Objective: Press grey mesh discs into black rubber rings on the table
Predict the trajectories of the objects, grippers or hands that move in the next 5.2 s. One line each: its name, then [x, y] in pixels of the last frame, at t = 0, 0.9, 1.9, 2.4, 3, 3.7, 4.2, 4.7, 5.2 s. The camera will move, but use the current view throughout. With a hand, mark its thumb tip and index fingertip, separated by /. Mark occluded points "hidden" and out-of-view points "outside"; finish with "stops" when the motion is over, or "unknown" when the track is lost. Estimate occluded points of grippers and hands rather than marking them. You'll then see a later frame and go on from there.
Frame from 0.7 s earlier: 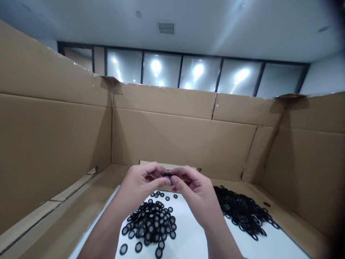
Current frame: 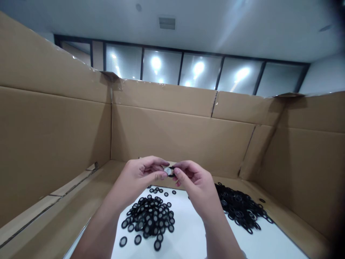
grey mesh disc: [168, 171] [168, 175] [166, 172] [165, 172] [167, 173] [164, 176] [165, 183] [165, 181] [171, 179]
black rubber ring: [170, 171] [169, 174] [166, 173] [166, 173] [168, 174] [164, 176] [165, 183] [165, 181] [171, 179]
left hand: [168, 173]/[170, 165] [166, 174]/[166, 175] [166, 174]/[162, 179] [169, 178]/[164, 182] [168, 173]/[168, 176] [168, 178]/[163, 181] [168, 185]/[161, 188] [169, 185]/[165, 189] [175, 181]/[173, 186]
right hand: [175, 169]/[173, 170] [174, 172]/[171, 174] [170, 172]/[167, 175] [166, 175]/[170, 179] [171, 171]/[169, 182] [169, 174]/[170, 188] [169, 180]/[178, 197] [168, 180]/[176, 195] [174, 175]/[175, 194]

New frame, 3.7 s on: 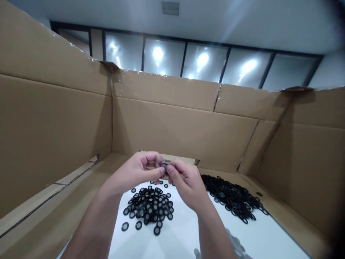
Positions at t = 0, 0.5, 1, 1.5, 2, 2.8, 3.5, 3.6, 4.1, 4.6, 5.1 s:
grey mesh disc: [164, 167] [165, 174] [165, 172] [171, 170] [164, 175] [174, 172] [171, 173] [168, 175] [171, 167] [170, 174] [164, 174]
black rubber ring: [164, 167] [165, 174] [165, 172] [171, 170] [164, 175] [174, 172] [171, 173] [168, 175] [171, 167] [170, 174] [164, 174]
left hand: [168, 169]/[163, 172] [168, 176]/[161, 179] [169, 176]/[165, 179] [175, 172]/[172, 176] [171, 179]/[167, 181] [177, 171]/[168, 177] [174, 174]/[167, 178] [173, 176]/[164, 180] [175, 169]/[175, 171] [174, 174]/[162, 177] [169, 175]/[161, 177]
right hand: [169, 166]/[170, 179] [168, 171]/[178, 188] [168, 171]/[175, 186] [174, 167]/[174, 184] [169, 172]/[179, 188] [179, 165]/[180, 182] [175, 168]/[183, 183] [173, 169]/[182, 184] [179, 162]/[179, 177] [175, 167]/[178, 183] [168, 169]/[172, 183]

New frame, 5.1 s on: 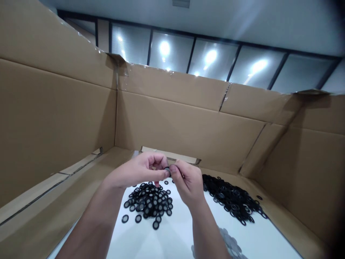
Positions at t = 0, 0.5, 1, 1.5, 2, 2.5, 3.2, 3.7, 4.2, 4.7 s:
grey mesh disc: [168, 171] [173, 169] [168, 173] [170, 168] [168, 177] [174, 164] [172, 173] [169, 172] [170, 171] [173, 166]
black rubber ring: [168, 171] [173, 169] [168, 173] [170, 168] [168, 177] [174, 164] [172, 173] [169, 172] [170, 171] [173, 166]
left hand: [173, 172]/[165, 174] [178, 171]/[174, 174] [172, 175]/[163, 176] [172, 170]/[168, 173] [172, 181]/[163, 181] [177, 166]/[176, 168] [173, 171]/[162, 175] [173, 173]/[163, 177] [172, 171]/[162, 176] [173, 165]/[170, 171]
right hand: [172, 167]/[175, 180] [178, 163]/[184, 180] [172, 169]/[176, 183] [174, 165]/[177, 183] [171, 171]/[185, 186] [179, 163]/[178, 179] [176, 166]/[180, 183] [174, 168]/[179, 183] [173, 167]/[178, 181] [178, 163]/[179, 179]

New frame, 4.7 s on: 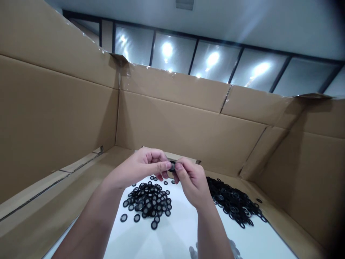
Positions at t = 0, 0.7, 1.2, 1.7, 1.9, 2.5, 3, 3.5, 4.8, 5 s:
grey mesh disc: [172, 166] [171, 163] [175, 162] [179, 161] [181, 157] [181, 159] [183, 160] [174, 163] stops
black rubber ring: [172, 166] [171, 163] [175, 162] [179, 161] [181, 157] [181, 159] [183, 160] [174, 163] stops
left hand: [173, 165]/[169, 170] [175, 163]/[168, 168] [178, 161]/[171, 173] [180, 160]/[173, 172] [180, 157]/[177, 168] [179, 157]/[171, 170] [184, 158]/[181, 164] [177, 162]/[176, 164] [180, 163]/[175, 167] [180, 163]/[174, 168]
right hand: [178, 164]/[178, 179] [176, 163]/[174, 169] [181, 159]/[180, 175] [184, 157]/[181, 173] [188, 155]/[184, 171] [187, 158]/[186, 173] [190, 156]/[188, 172] [181, 167]/[172, 156] [179, 170]/[176, 156] [177, 167]/[179, 160]

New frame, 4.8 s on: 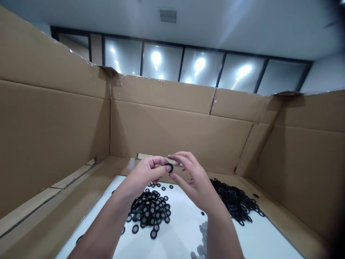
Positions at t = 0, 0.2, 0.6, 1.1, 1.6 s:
right hand: [172, 174]/[168, 161] [170, 172]/[171, 164] [171, 172]/[172, 163] [170, 174]/[170, 161] [176, 168]/[185, 154]

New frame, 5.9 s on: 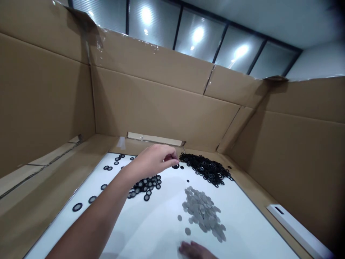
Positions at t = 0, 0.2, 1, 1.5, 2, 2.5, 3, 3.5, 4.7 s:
black rubber ring: [176, 165] [176, 165] [176, 164] [175, 145] [165, 129] [171, 133] [172, 136] [172, 142] [160, 159]
grey mesh disc: [188, 231] [191, 228] [204, 215] [195, 159] [165, 124] [175, 128] [175, 130] [177, 135] [161, 152]
left hand: [178, 161]/[175, 164] [178, 161]/[175, 165] [178, 159]/[175, 163] [175, 141]/[173, 146] [164, 125]/[161, 132] [174, 137]/[171, 130] [173, 135]/[173, 133] [175, 141]/[173, 145] [165, 162]/[153, 163]

